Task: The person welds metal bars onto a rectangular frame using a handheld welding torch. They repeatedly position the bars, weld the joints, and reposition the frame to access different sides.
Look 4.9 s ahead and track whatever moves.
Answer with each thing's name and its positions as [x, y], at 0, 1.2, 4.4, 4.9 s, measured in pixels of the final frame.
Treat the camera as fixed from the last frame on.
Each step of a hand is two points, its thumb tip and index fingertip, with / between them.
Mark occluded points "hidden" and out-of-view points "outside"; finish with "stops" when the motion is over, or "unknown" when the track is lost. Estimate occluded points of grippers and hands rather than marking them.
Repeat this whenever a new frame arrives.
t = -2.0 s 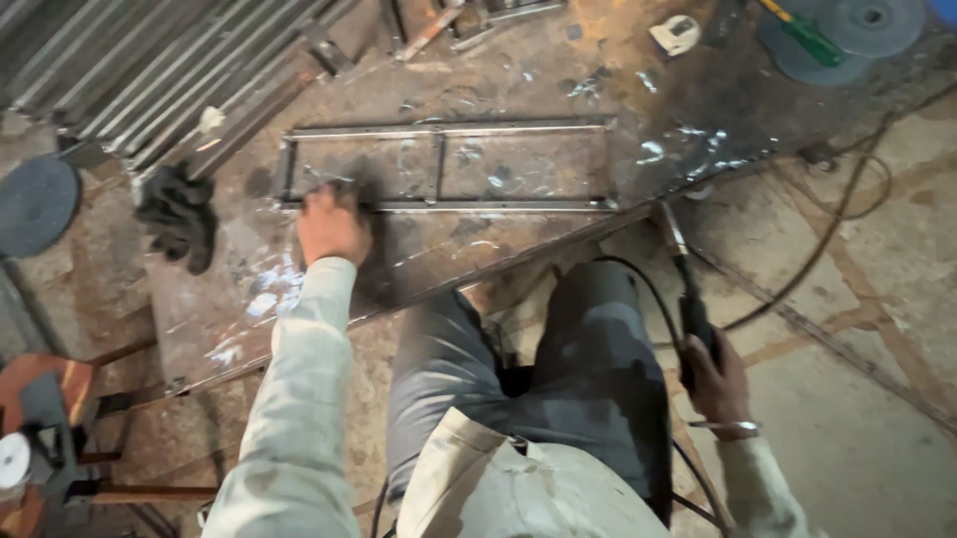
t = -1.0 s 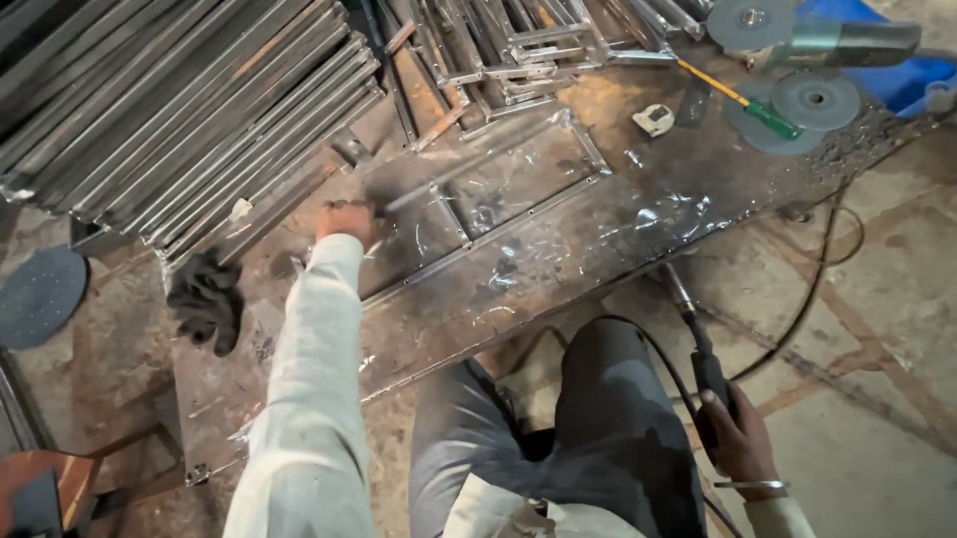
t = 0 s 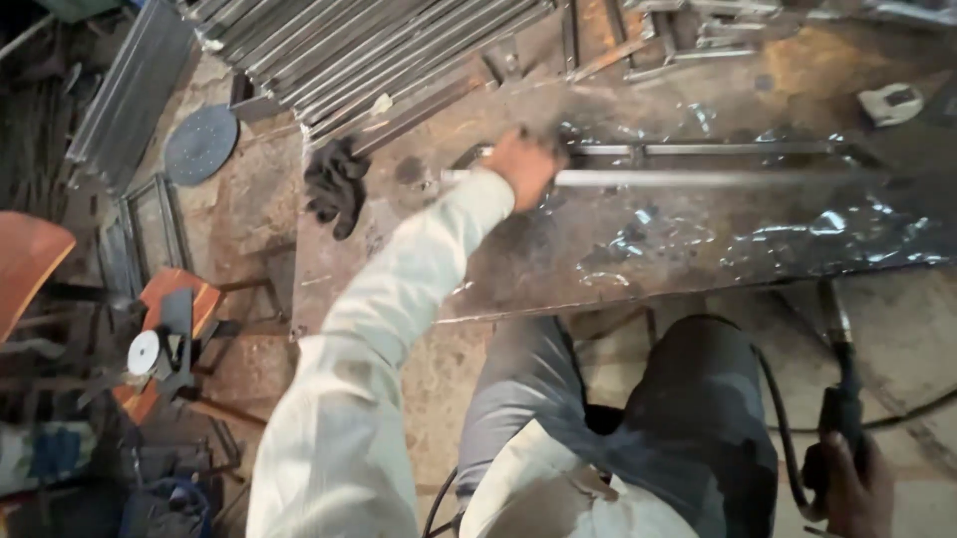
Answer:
rectangular metal frame with crossbar: [640, 164] [599, 199] [663, 190] [636, 178]
black-handled welding torch: [845, 381] [843, 450] [792, 492] [802, 501]
left hand: [554, 190]/[557, 167] [707, 296]/[716, 275] unknown
right hand: [834, 431]/[825, 440] [830, 476]/[825, 474] [800, 525]/[804, 518] [789, 528]/[804, 523]

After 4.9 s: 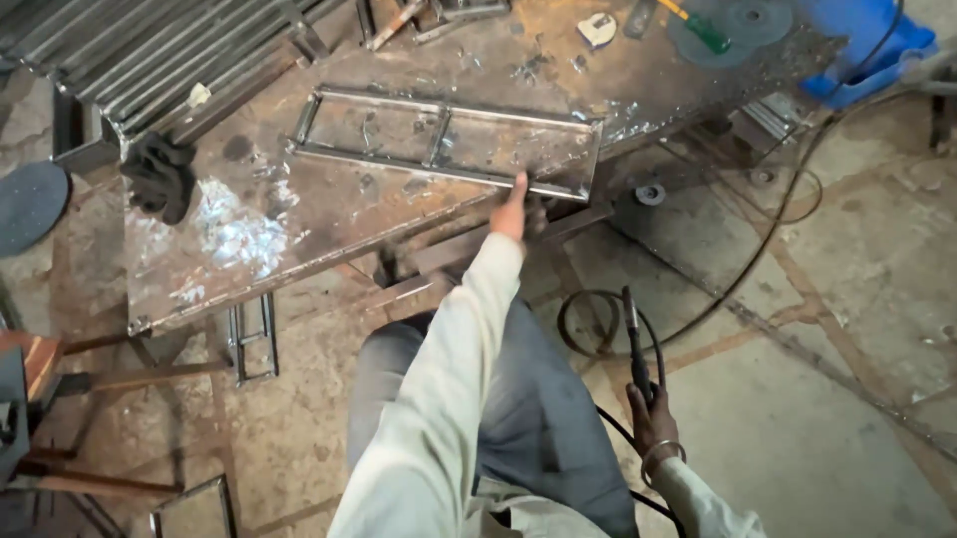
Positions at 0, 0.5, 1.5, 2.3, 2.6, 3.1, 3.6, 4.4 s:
black-handled welding torch: [639, 363] [634, 309] [630, 297] stops
left hand: [522, 180]/[528, 194] [597, 252]/[542, 238] [644, 291]/[598, 302] [650, 293]/[627, 310] [648, 295]/[625, 311] [650, 293]/[625, 314] [652, 294]/[639, 299] [651, 295]/[632, 306]
right hand: [631, 386]/[649, 382] [640, 340]/[635, 355] [635, 335]/[624, 338] stops

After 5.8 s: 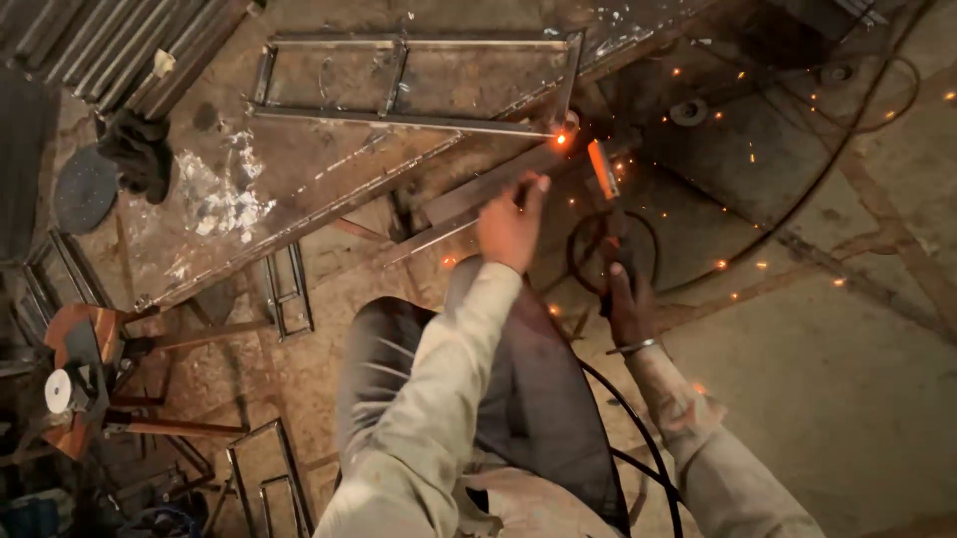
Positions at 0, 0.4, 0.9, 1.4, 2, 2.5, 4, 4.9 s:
rectangular metal frame with crossbar: [396, 79] [407, 89] [386, 60] [397, 72] stops
black-handled welding torch: [618, 226] [619, 237] [625, 244] [604, 245] [575, 247] [579, 248] [576, 251] [618, 223]
left hand: [543, 181]/[529, 178] [484, 146]/[486, 129] [493, 48]/[482, 33] [467, 74]/[451, 67] [595, 272]/[580, 284] [596, 269]/[579, 290] [593, 271]/[587, 274] [608, 287]/[594, 279]
right hand: [615, 266]/[607, 281] [623, 274]/[616, 290] [626, 277]/[620, 297] [610, 281]/[608, 288] [578, 293]/[601, 272] [580, 288]/[600, 277] [578, 290]/[594, 274] [644, 258]/[606, 278]

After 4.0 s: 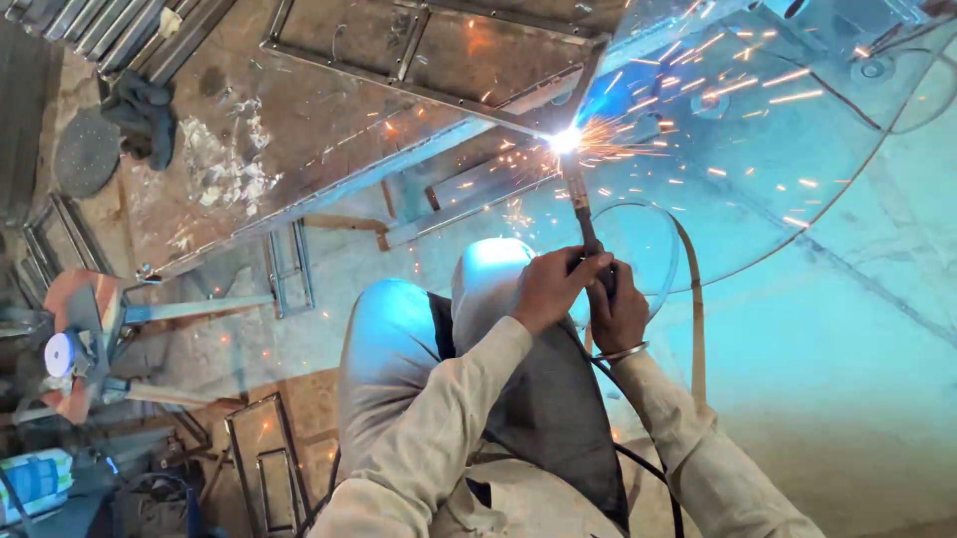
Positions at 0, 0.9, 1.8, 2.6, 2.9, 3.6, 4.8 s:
rectangular metal frame with crossbar: [413, 43] [413, 43] [413, 43] [403, 41] [393, 31] [402, 35] [402, 35]
black-handled welding torch: [589, 236] [634, 209] [616, 230] [603, 264] [615, 241] [609, 233] [600, 223]
left hand: [606, 258]/[599, 260] [621, 275]/[606, 266] [611, 273]/[613, 282] [476, 144]/[468, 103] [471, 135]/[476, 90] [493, 158]/[481, 132] [615, 243]/[610, 235]
right hand: [589, 276]/[605, 260] [658, 246]/[617, 265] [618, 279]/[622, 271] [601, 275]/[620, 254] [604, 278]/[622, 255] [611, 267]/[625, 251] [601, 258]/[613, 244]

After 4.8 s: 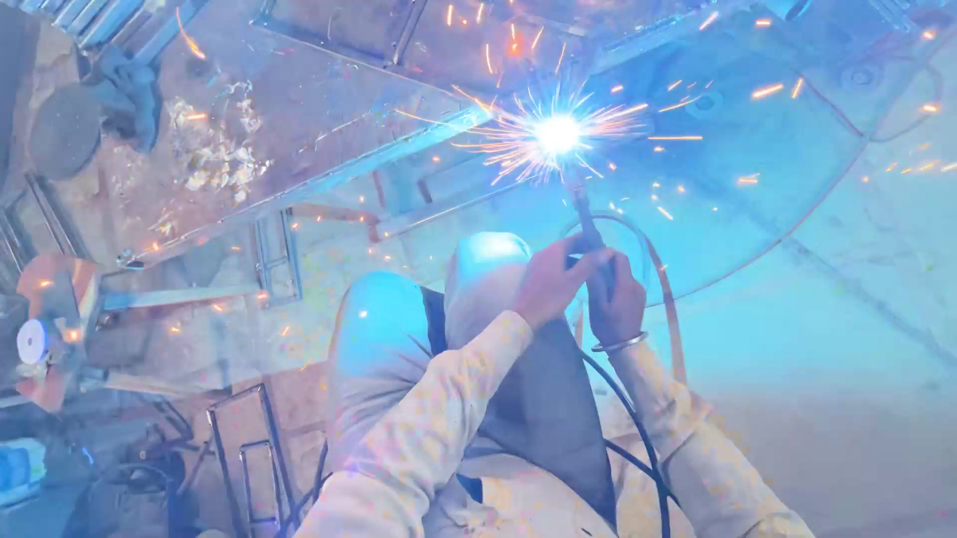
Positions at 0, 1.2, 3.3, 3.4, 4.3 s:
rectangular metal frame with crossbar: [404, 30] [404, 30] [418, 61] [416, 48] [397, 52]
black-handled welding torch: [589, 232] [590, 231] [626, 325] [634, 322] [593, 245]
left hand: [605, 253]/[600, 245] [597, 255]/[589, 244] [326, 58]/[331, 83] [328, 50]/[319, 72] [621, 264]/[597, 267]
right hand: [590, 267]/[602, 253] [589, 269]/[603, 249] [631, 346]/[640, 346] [633, 341]/[642, 340] [597, 288]/[612, 276]

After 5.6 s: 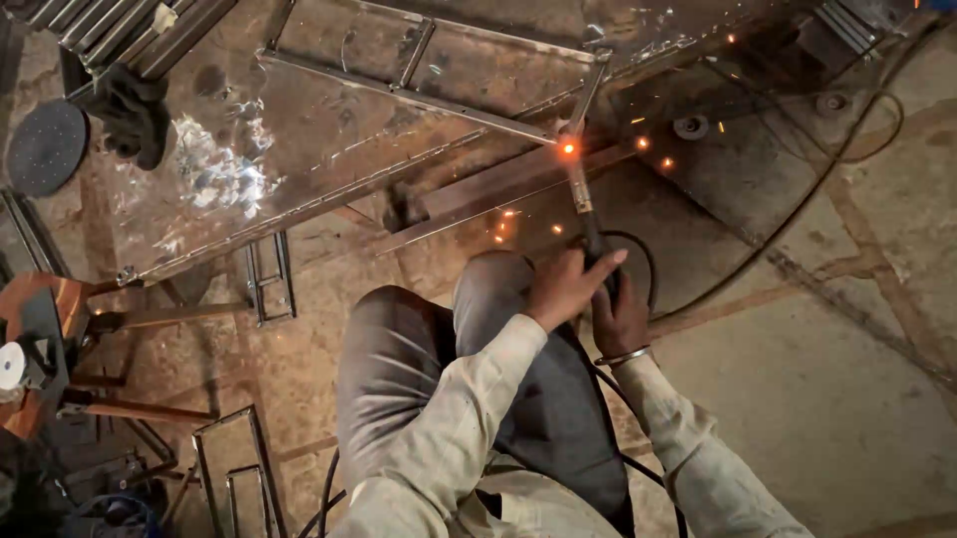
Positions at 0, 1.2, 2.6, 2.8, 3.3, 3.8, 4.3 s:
rectangular metal frame with crossbar: [414, 55] [414, 55] [394, 88] [383, 102] [398, 38] [405, 34] [405, 34]
black-handled welding torch: [592, 233] [588, 234] [618, 259] [621, 266] [624, 266] [576, 230] [582, 229]
left hand: [622, 257]/[593, 266] [619, 253]/[601, 265] [453, 164]/[444, 132] [428, 122]/[422, 84] [509, 24]/[494, 12] [582, 231]/[543, 231] [599, 242]/[576, 260]
right hand: [595, 284]/[608, 268] [594, 278]/[603, 273] [618, 279]/[620, 290] [620, 284]/[621, 289] [624, 291]/[627, 287] [581, 271]/[594, 257] [584, 266]/[595, 259]

